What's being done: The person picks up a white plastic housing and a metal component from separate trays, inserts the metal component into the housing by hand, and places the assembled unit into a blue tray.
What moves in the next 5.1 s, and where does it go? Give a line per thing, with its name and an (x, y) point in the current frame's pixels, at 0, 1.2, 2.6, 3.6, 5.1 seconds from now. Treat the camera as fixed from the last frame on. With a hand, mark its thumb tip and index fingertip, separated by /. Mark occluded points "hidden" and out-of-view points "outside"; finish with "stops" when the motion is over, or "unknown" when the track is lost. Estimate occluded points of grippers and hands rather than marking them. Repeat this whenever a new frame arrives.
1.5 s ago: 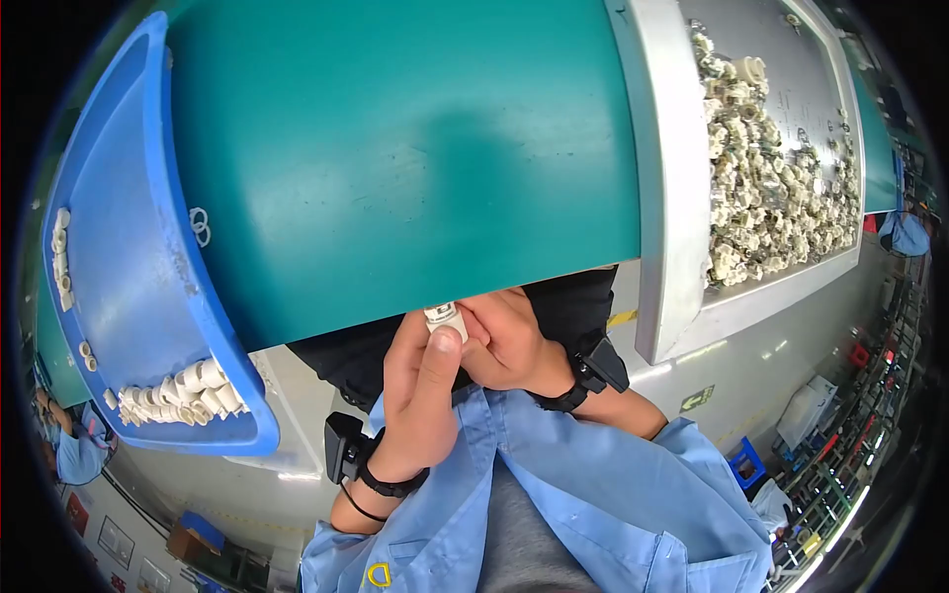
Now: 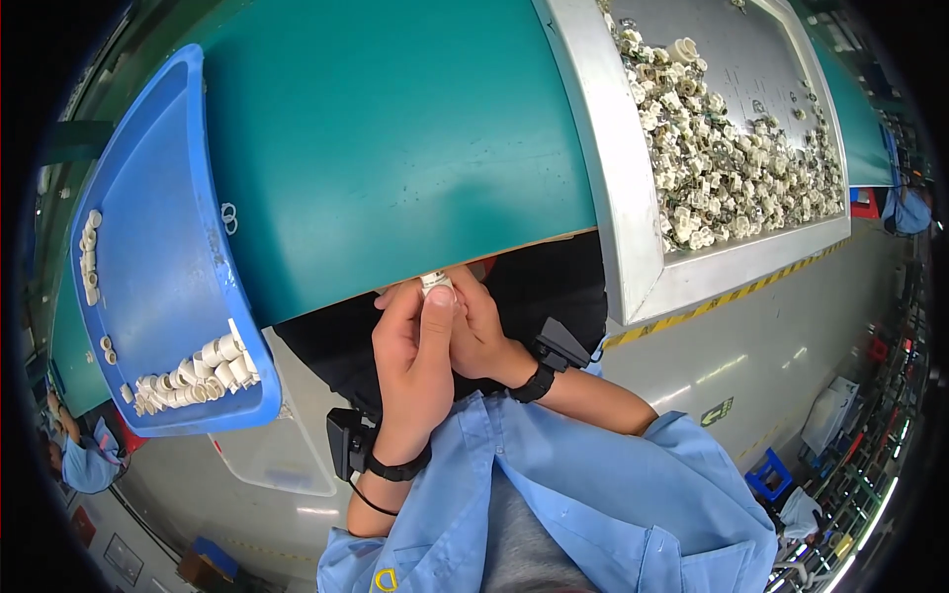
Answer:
white housing with metal insert: (436, 285) (456, 234) (764, 338) hidden hidden
left hand: (441, 289)/(463, 300) (433, 298)/(459, 299) (383, 476)/(427, 444) (143, 319)/(145, 317) (136, 254)/(141, 210)
right hand: (432, 300)/(412, 270) (429, 315)/(416, 275) (673, 255)/(683, 200) outside (776, 107)/(754, 61)

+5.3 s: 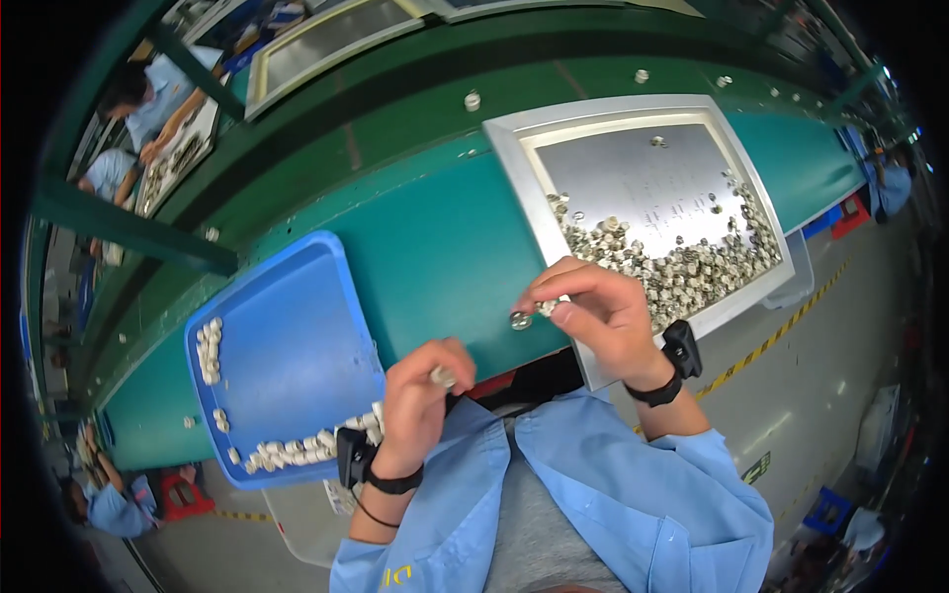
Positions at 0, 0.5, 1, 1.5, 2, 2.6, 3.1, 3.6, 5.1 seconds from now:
white plastic housing: (442, 377) (429, 374) (420, 361) (428, 364) (431, 375) (441, 396) (447, 383) (455, 389) (453, 399)
small metal and plastic insert: (547, 307) (463, 360) (451, 346) (463, 347) (474, 352) (453, 393) (450, 374) (459, 383) (460, 397)
left hand: (438, 379)/(450, 363) (444, 360)/(464, 347) (435, 351)/(453, 337) (443, 353)/(463, 339) (413, 363)/(441, 338) (416, 379)/(426, 344) (444, 405)/(445, 334) (451, 411)/(456, 336) (458, 404)/(444, 359)
right hand: (555, 307)/(536, 289) (473, 363)/(451, 352) (470, 354)/(464, 341) (481, 353)/(468, 336) (488, 363)/(476, 345) (471, 400)/(447, 378) (468, 391)/(444, 356) (489, 383)/(460, 366) (476, 394)/(456, 387)

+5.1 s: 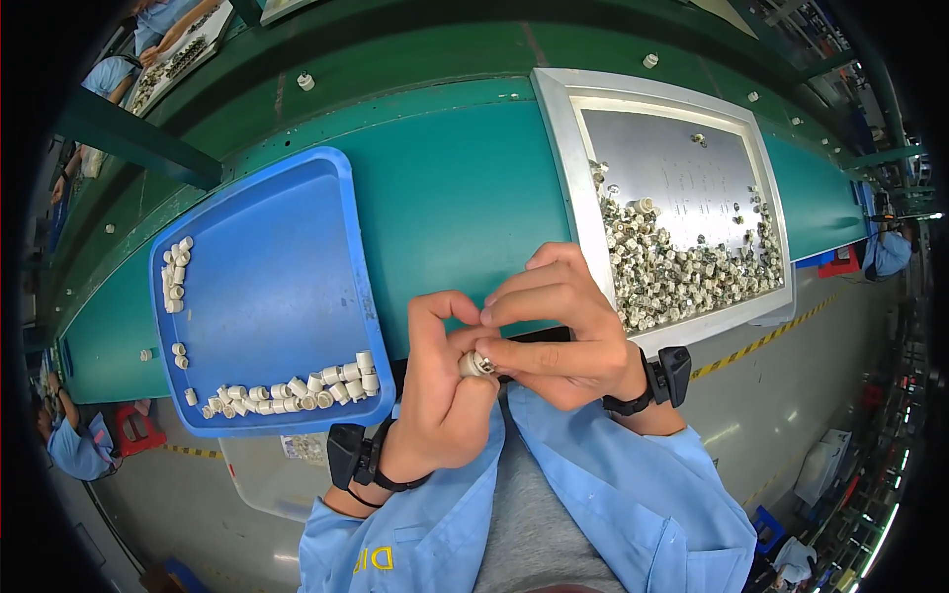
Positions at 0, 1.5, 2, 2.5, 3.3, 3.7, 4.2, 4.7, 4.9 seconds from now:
white plastic housing: (473, 365) (496, 395) (473, 374) (477, 385) (477, 390) (480, 405) (483, 424) (479, 402) (483, 413)
small metal and plastic insert: (483, 363) (498, 384) (471, 360) (475, 373) (476, 376) (478, 394) (481, 416) (478, 391) (482, 403)
left hand: (477, 370)/(470, 316) (506, 404)/(532, 404) (480, 365)/(506, 368) (476, 357)/(502, 365) (483, 363)/(505, 369) stops
right hand: (500, 362)/(486, 352) (511, 407)/(513, 385) (486, 379)/(490, 343) (477, 372)/(485, 339) (477, 377)/(484, 340) (477, 376)/(483, 340) stops

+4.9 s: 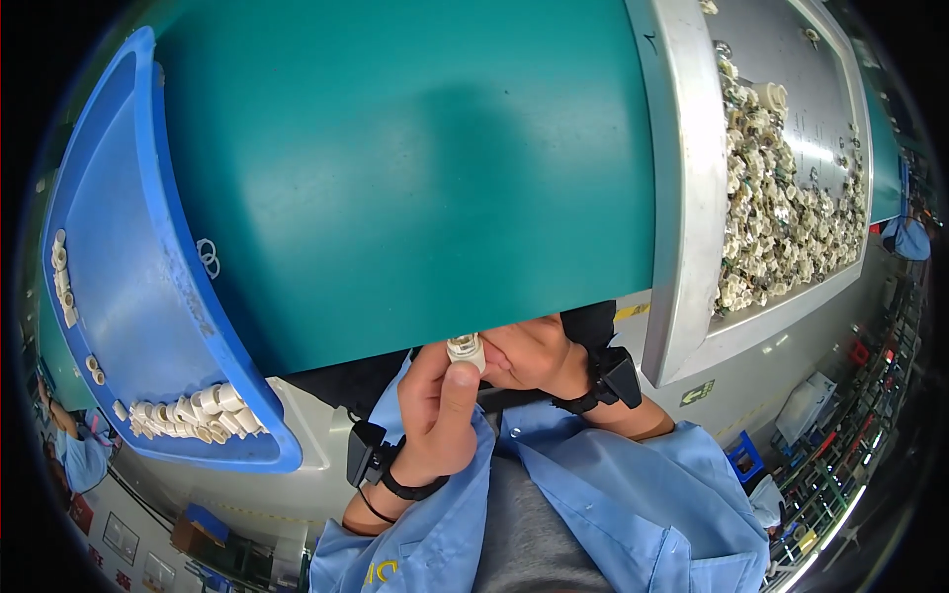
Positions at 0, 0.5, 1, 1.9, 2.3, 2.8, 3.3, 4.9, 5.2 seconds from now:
white plastic housing: (466, 354) (483, 390) (437, 325) hidden hidden hidden hidden hidden hidden
small metal and plastic insert: (464, 342) (481, 380) (439, 305) hidden hidden hidden hidden hidden hidden
white plastic housing: hidden hidden hidden hidden hidden hidden hidden (491, 482) (453, 463)
small metal and plastic insert: hidden hidden hidden hidden hidden hidden hidden (555, 482) (509, 442)
left hand: (460, 367)/(491, 358) (469, 379)/(493, 368) (439, 378)/(485, 371) (468, 499)/(499, 453) (280, 568)/(283, 537) (83, 312)/(70, 316) (76, 308)/(73, 311) (550, 487)/(547, 454) (505, 457)/(507, 435)
right hand: (454, 348)/(458, 305) (464, 358)/(466, 321) (465, 378)/(452, 346) unknown

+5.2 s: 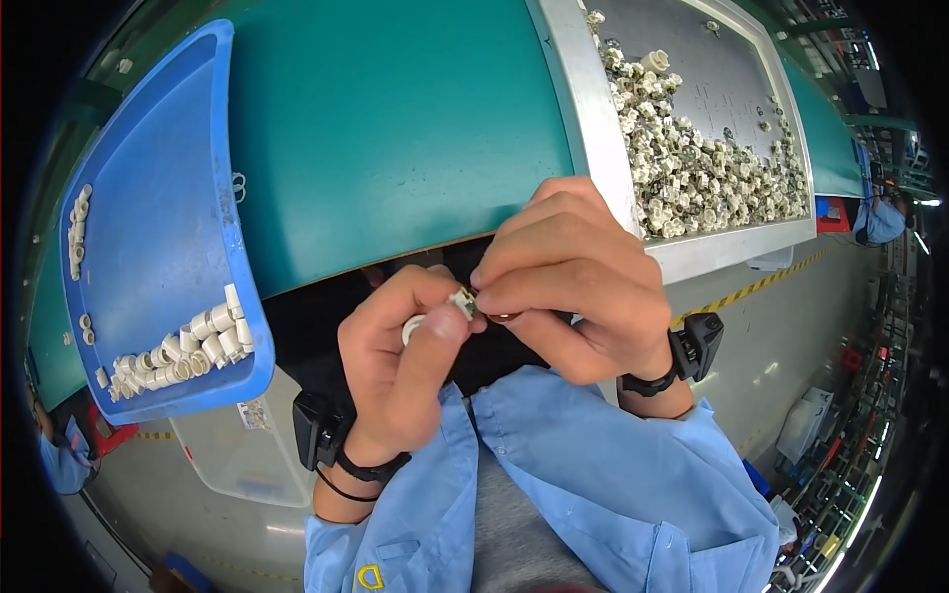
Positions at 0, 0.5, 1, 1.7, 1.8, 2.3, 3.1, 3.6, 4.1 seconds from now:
white plastic housing: (415, 331) (393, 336) (365, 349) (379, 364) (381, 362) (397, 347) (407, 354) (411, 325) (395, 328)
small metal and plastic insert: (464, 302) (438, 305) (421, 317) (427, 325) (431, 322) (446, 311) (455, 309) (468, 320) (440, 331)
left hand: (460, 310)/(465, 312) (438, 318)/(414, 285) (421, 327)/(410, 299) (426, 333)/(413, 324) (428, 333)/(415, 324) (441, 321)/(432, 316) (448, 327)/(440, 297) (435, 341)/(414, 301) (415, 355)/(395, 313)
right hand: (499, 309)/(497, 299) (471, 316)/(469, 297) (449, 332)/(442, 315) (449, 331)/(450, 312) (450, 327)/(450, 304) (459, 314)/(458, 287) (462, 328)/(454, 293) (473, 342)/(469, 307) (442, 348)/(439, 307)

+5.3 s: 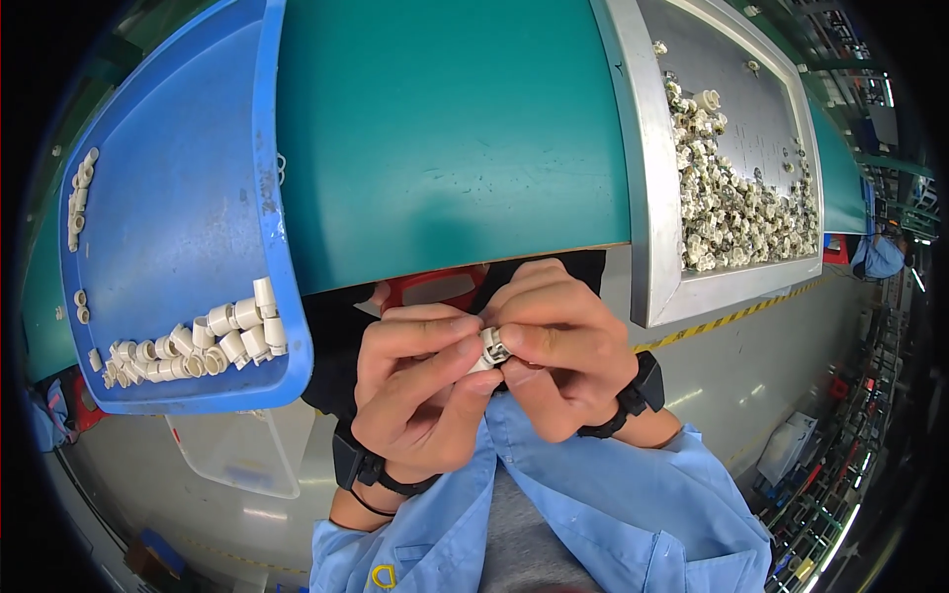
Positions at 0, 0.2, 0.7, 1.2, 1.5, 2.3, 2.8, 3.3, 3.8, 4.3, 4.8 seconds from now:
white plastic housing: (483, 353) (470, 344) (489, 354) (477, 346) (469, 349) (466, 337) (504, 383) (488, 383) (493, 406) (499, 415) (492, 405)
small metal and plastic insert: (497, 347) (484, 332) (491, 334) (485, 329) (480, 333) (468, 318) (515, 373) (503, 378) (514, 403) (523, 411) (515, 402)
left hand: (492, 370)/(475, 342) (487, 365)/(463, 329) (495, 374)/(528, 364) (471, 360)/(505, 325) (460, 356)/(498, 321) (443, 335)/(504, 344) (490, 363)/(530, 371) (488, 382)/(517, 381) (509, 421)/(517, 401) (515, 431)/(523, 412) (513, 421)/(515, 401)
right hand: (500, 362)/(508, 340) (472, 351)/(497, 329) (477, 352)/(497, 315) (479, 343)/(497, 311) (477, 342)/(496, 312) (472, 340)/(474, 294) (531, 377)/(518, 358) (519, 381)/(518, 365) (526, 409)/(523, 389) (530, 417)/(534, 395) (524, 414)/(525, 392)

